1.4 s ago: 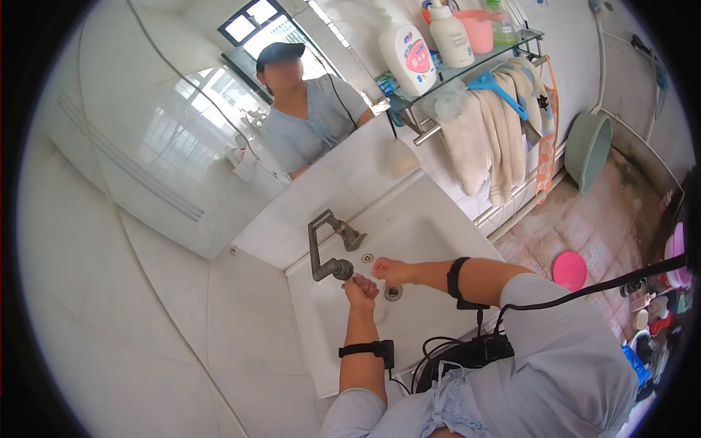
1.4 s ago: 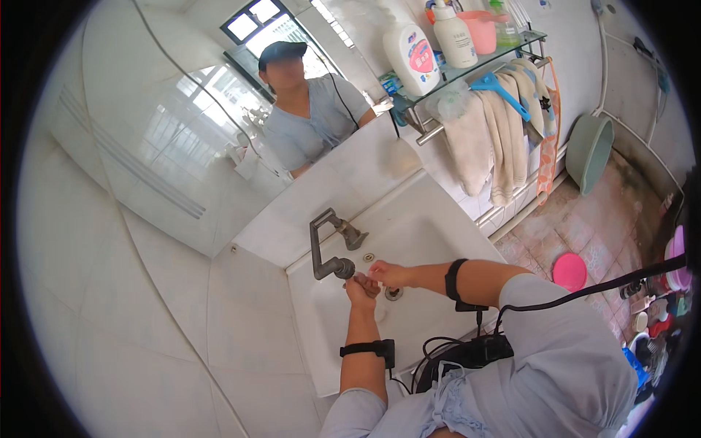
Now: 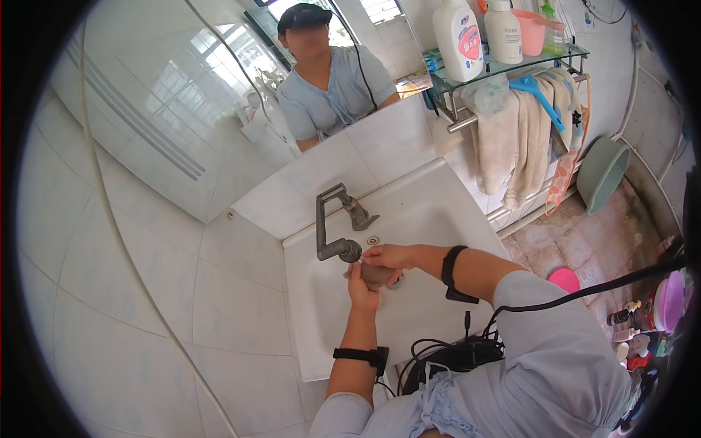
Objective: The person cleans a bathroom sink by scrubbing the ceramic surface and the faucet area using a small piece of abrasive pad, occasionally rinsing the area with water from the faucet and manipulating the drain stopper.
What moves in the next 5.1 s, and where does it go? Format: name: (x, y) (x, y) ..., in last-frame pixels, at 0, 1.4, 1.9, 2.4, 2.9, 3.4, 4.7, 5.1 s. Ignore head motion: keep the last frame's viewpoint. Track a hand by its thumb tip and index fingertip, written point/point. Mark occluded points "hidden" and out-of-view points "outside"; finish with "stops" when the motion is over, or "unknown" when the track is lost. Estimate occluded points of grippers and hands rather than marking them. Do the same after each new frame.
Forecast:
brown abrasive pad: (375, 275) (365, 275) (368, 257) (364, 262) (360, 284) (356, 306) (342, 363) (320, 353)
round white drain stopper: (379, 313) (379, 313) (379, 313) (379, 313) (379, 313) (379, 313) (379, 313) (373, 300)
left hand: (354, 263)/(362, 257) (349, 261)/(358, 262) (351, 254)/(349, 249) (349, 253)/(358, 248) (364, 257)/(375, 263) (349, 293)/(346, 294) (328, 360)/(322, 356) (314, 355)/(306, 347)
right hand: (366, 258)/(364, 263) (359, 264)/(362, 250) (371, 244)/(370, 233) (358, 264)/(358, 247) (369, 260)/(380, 270) (392, 258)/(390, 248) (351, 267)/(360, 253) (383, 306)/(372, 300)

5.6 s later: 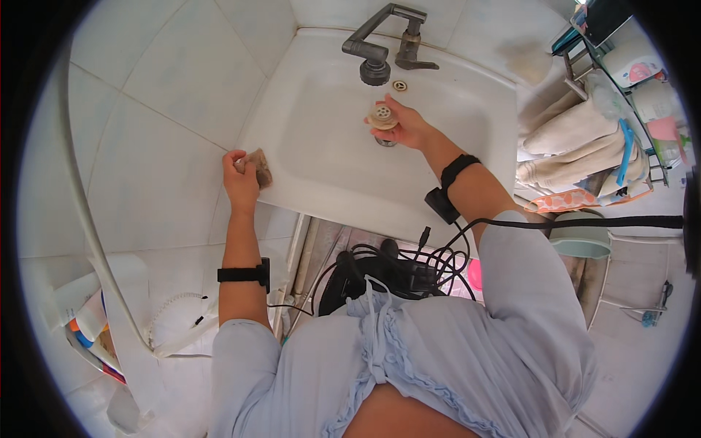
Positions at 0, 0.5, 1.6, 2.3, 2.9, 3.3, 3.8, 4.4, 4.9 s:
round white drain stopper: (382, 116) (371, 102) (379, 105) (388, 105) (382, 101) (379, 97) (374, 100) (372, 100) (381, 102)
left hand: (248, 163)/(243, 153) (248, 162)/(243, 152) (304, 129)/(295, 117) (372, 91)/(387, 94) (383, 112)/(385, 96) (381, 110)/(384, 99) (377, 104)/(379, 93) (355, 86)/(368, 94) (378, 95)/(380, 95)
right hand: (385, 104)/(376, 104) (377, 95)/(372, 82) (373, 94)/(379, 90) (403, 84)/(398, 77) (372, 98)/(381, 91) (367, 91)/(378, 87) (388, 80)/(381, 82) (369, 99)/(380, 82) (391, 84)/(378, 97)

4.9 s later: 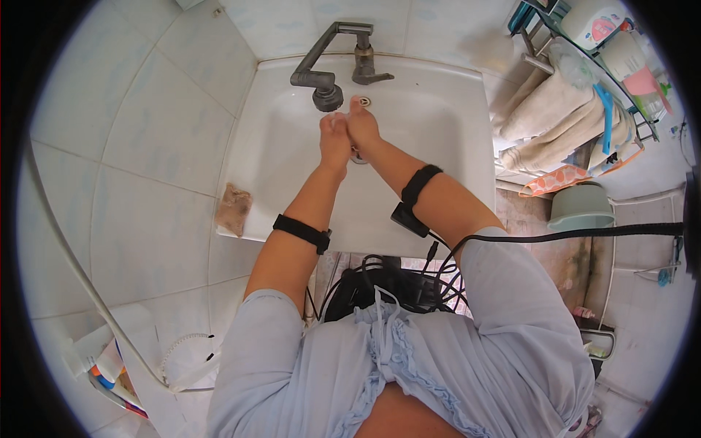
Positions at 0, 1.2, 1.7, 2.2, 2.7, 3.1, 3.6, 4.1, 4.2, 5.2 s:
round white drain stopper: (345, 123) (351, 134) (359, 152) stops
left hand: (341, 117)/(344, 116) (339, 121)/(346, 130) (314, 152)/(316, 153) (313, 161)/(317, 161) (297, 169)/(303, 168) unknown
right hand: (353, 102)/(344, 118) (356, 134)/(356, 129) (363, 146)/(365, 152) (364, 160)/(362, 147) (360, 150)/(371, 147) (367, 156)/(361, 144) (371, 157)/(366, 146) (361, 156)/(365, 148) (358, 157)/(366, 149) (372, 161)/(373, 155)

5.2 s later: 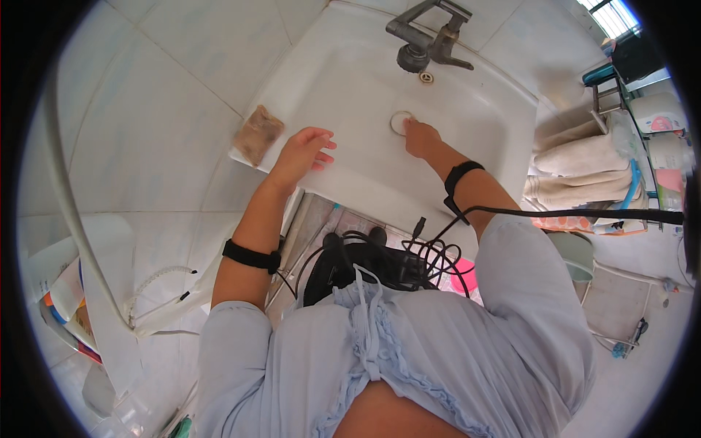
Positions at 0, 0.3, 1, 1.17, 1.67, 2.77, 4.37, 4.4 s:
brown abrasive pad: (257, 135) (257, 135) (257, 135) (257, 135) (257, 135) (267, 132) (305, 116) (309, 116)
gray swivel faucet spout: (396, 27) (396, 27) (396, 27) (396, 27) (385, 8) outside (424, 72) (433, 77)
left hand: (325, 135)/(332, 136) (332, 135)/(337, 135) (311, 129)/(315, 123) (309, 129)/(314, 123) (292, 133)/(288, 121) (275, 155)/(259, 133) (292, 124)/(287, 114) (295, 123)/(290, 113)
right hand: (408, 136)/(409, 130) (412, 133)/(409, 122) (424, 106)/(418, 90) (407, 74)/(413, 56) (374, 37)/(391, 39) outside (428, 80)/(427, 79) (436, 84)/(435, 82)

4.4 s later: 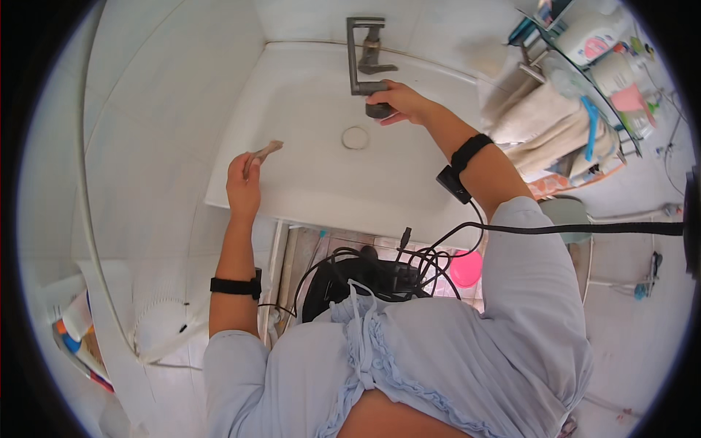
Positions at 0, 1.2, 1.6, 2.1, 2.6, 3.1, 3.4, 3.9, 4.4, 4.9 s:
brown abrasive pad: (265, 152) (277, 159) (316, 147) (398, 142) (414, 121) (448, 96) (453, 155) (454, 115) (463, 158) (412, 72)
gray swivel faucet spout: (359, 88) (434, 75) (417, 82) (409, 87) stops
left hand: (254, 162)/(249, 154) (265, 170)/(260, 161) (300, 152)/(298, 147) (391, 129)/(394, 136) (378, 166)/(371, 152) (386, 207)/(381, 191) (386, 205)/(380, 190) (394, 219)/(389, 203) (417, 205)/(412, 188) (399, 176)/(388, 166)
right hand: (369, 94)/(371, 92) (441, 78)/(435, 60) (432, 88)/(434, 70) (412, 137)/(412, 137) (413, 105)/(407, 104) (449, 99)/(438, 89) (451, 169)/(436, 157) (457, 127)/(448, 111) (463, 174)/(453, 156) (405, 82)/(397, 68)

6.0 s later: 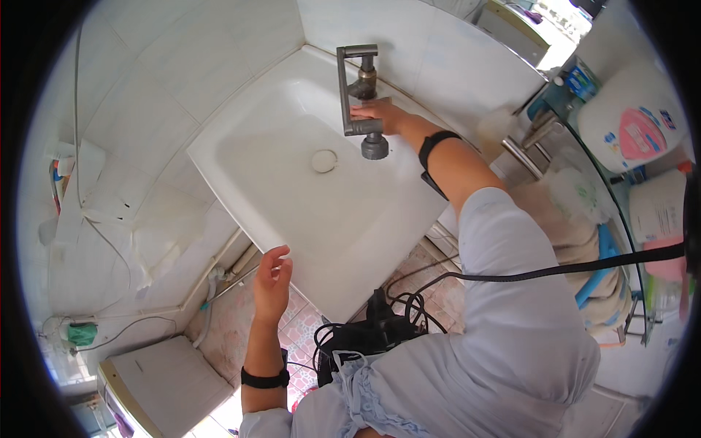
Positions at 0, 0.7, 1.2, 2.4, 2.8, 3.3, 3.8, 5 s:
brown abrasive pad: (372, 106) (404, 149) (272, 232) (325, 182) (309, 168) (207, 161) (310, 258) (397, 195)
left hand: (286, 263)/(284, 252) (292, 259)/(291, 247) (279, 255)/(270, 239) (206, 207)/(209, 198) (213, 210)/(218, 204) (201, 212)/(205, 208) (234, 197)/(239, 192) (260, 201)/(258, 200)
right hand: (360, 125)/(347, 115) (403, 161)/(393, 155) (287, 241)/(279, 234) (318, 186)/(319, 180) (304, 168)/(305, 164) (208, 162)/(198, 163) (323, 261)/(302, 259) (401, 209)/(399, 202)

